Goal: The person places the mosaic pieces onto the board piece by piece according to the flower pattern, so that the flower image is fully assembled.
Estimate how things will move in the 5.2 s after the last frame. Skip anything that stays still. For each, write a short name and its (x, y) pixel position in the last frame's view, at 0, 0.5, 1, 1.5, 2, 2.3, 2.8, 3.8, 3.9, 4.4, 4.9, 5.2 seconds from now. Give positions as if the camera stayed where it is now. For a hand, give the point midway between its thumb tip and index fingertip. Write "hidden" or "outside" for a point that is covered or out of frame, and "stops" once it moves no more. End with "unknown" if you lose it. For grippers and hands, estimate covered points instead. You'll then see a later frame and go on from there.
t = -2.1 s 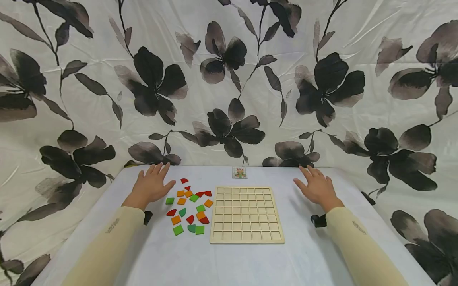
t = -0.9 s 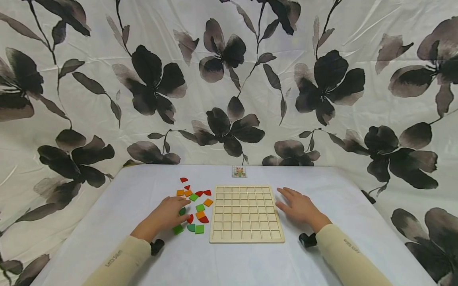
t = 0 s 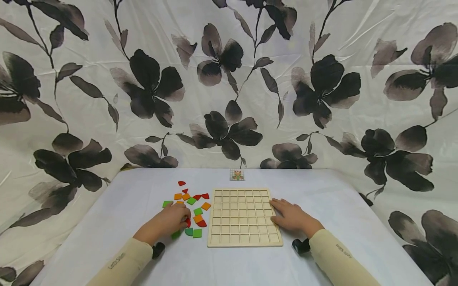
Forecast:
red quarter-circle tile: (188, 222) (191, 219) (213, 210) (224, 201) (230, 197) (233, 198) stops
red quarter-circle tile: (197, 197) (197, 197) (197, 197) (197, 197) (197, 197) (197, 197) (197, 197) (197, 197) (197, 197) (198, 197) (221, 194) (236, 195)
left hand: (183, 223) (187, 217) (208, 207) (218, 198) (224, 194) (226, 194) (227, 196) (195, 192) (193, 194) (194, 196) (217, 191) (231, 190)

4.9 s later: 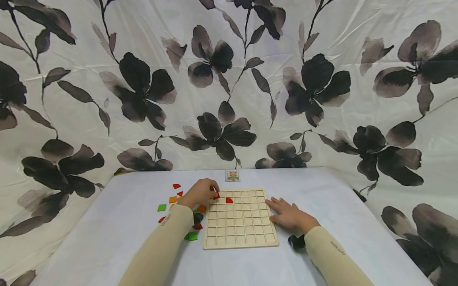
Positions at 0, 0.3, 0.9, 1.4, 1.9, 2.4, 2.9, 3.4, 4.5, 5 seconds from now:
red quarter-circle tile: (216, 195) (231, 195) (246, 199) stops
red triangle tile: (180, 194) (180, 194) (180, 194) (180, 194) (180, 194) (180, 193) (180, 192) (180, 192) (209, 188) (232, 195)
left hand: (212, 193) (226, 191) (240, 194) (240, 198) (224, 192) (185, 189) (176, 196) (176, 194) (204, 191) (226, 196)

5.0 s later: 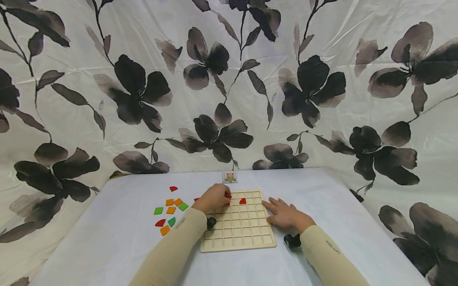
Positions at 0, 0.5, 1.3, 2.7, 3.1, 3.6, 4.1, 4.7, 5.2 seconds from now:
orange square tile: (170, 202) (170, 202) (170, 202) (170, 202) (170, 202) (171, 200) (197, 198) (223, 203) (231, 207)
left hand: (224, 198) (228, 201) (228, 200) (173, 197) (164, 202) (165, 201) (192, 198) (216, 203) (225, 206)

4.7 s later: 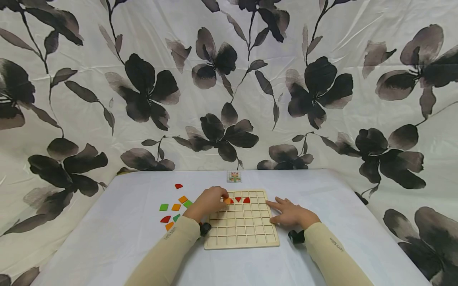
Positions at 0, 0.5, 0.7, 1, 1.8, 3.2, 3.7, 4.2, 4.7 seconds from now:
orange square tile: (228, 201) (236, 206) stops
orange square tile: (202, 208) (202, 208) (202, 208) (202, 208) hidden (210, 205) (228, 207) stops
left hand: (221, 201) (230, 205) (231, 206) (232, 206) (217, 199) (205, 204) (223, 205) (226, 205) (218, 202)

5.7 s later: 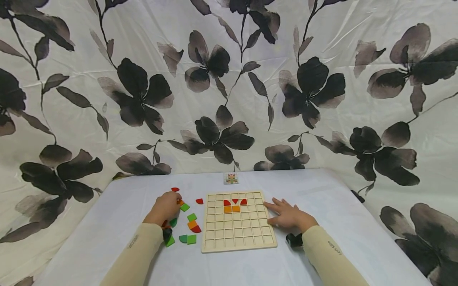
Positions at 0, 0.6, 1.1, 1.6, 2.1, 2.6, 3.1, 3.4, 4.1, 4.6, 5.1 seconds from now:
orange square tile: (180, 203) (181, 202) (181, 203) (181, 205) (181, 202) (211, 202) (235, 204) (241, 206) stops
left hand: (175, 202) (177, 202) (180, 204) (175, 206) (176, 202) (207, 203) (230, 204) (234, 206) (238, 210) (230, 204) (196, 200)

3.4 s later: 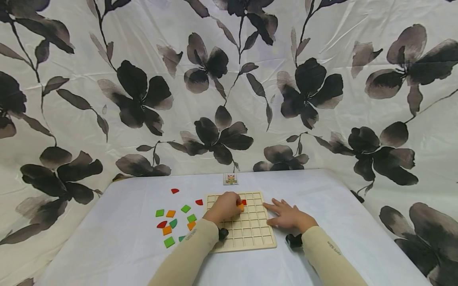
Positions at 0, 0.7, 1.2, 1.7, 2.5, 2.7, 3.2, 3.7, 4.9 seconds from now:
orange square tile: (170, 214) (170, 214) (170, 214) hidden hidden hidden (192, 204) (224, 210) (236, 216)
left hand: (234, 207) (238, 210) (230, 205) (195, 201) (165, 214) (165, 213) (188, 205) (218, 211) (229, 216)

